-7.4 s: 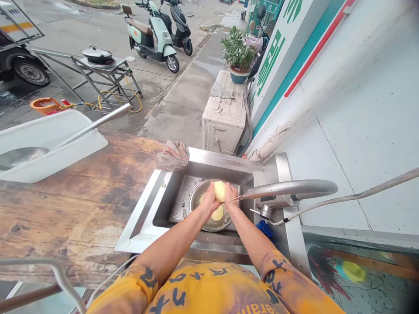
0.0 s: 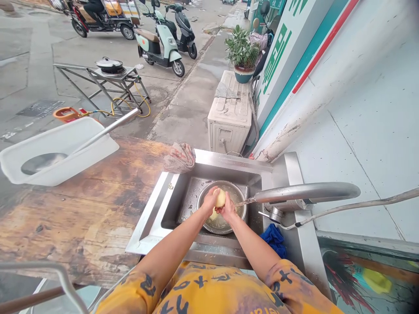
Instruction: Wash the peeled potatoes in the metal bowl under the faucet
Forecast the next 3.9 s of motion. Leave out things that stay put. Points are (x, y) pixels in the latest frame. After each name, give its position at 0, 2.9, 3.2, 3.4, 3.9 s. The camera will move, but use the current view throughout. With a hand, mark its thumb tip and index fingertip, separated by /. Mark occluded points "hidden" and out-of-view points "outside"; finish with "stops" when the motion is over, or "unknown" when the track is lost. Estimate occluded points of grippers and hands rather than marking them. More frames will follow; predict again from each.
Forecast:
round metal bowl: (221, 208) (194, 199) (213, 212) (216, 221) (221, 226)
large peeled potato: (220, 199) hidden hidden (226, 227) (229, 227)

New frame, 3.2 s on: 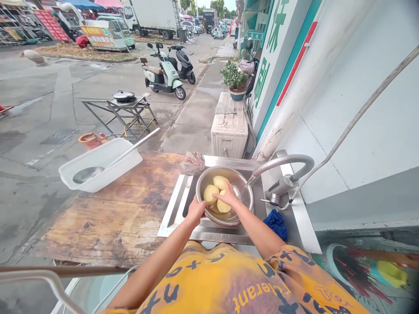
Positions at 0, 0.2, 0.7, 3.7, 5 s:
round metal bowl: (224, 195) (227, 203) (231, 205) hidden (231, 204)
left hand: (208, 203)/(205, 193) (211, 213)/(210, 205) (213, 215)/(213, 204) unknown

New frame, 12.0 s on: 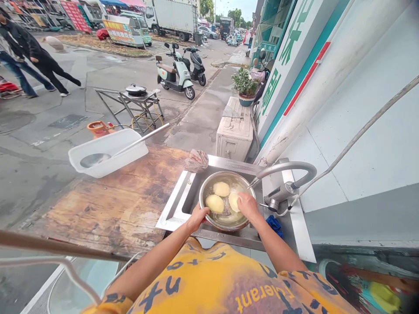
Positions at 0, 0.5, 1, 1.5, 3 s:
right hand: (238, 199)/(236, 195) (257, 202)/(255, 202) (253, 203)/(254, 205) (255, 203)/(254, 205) (259, 197)/(255, 195)

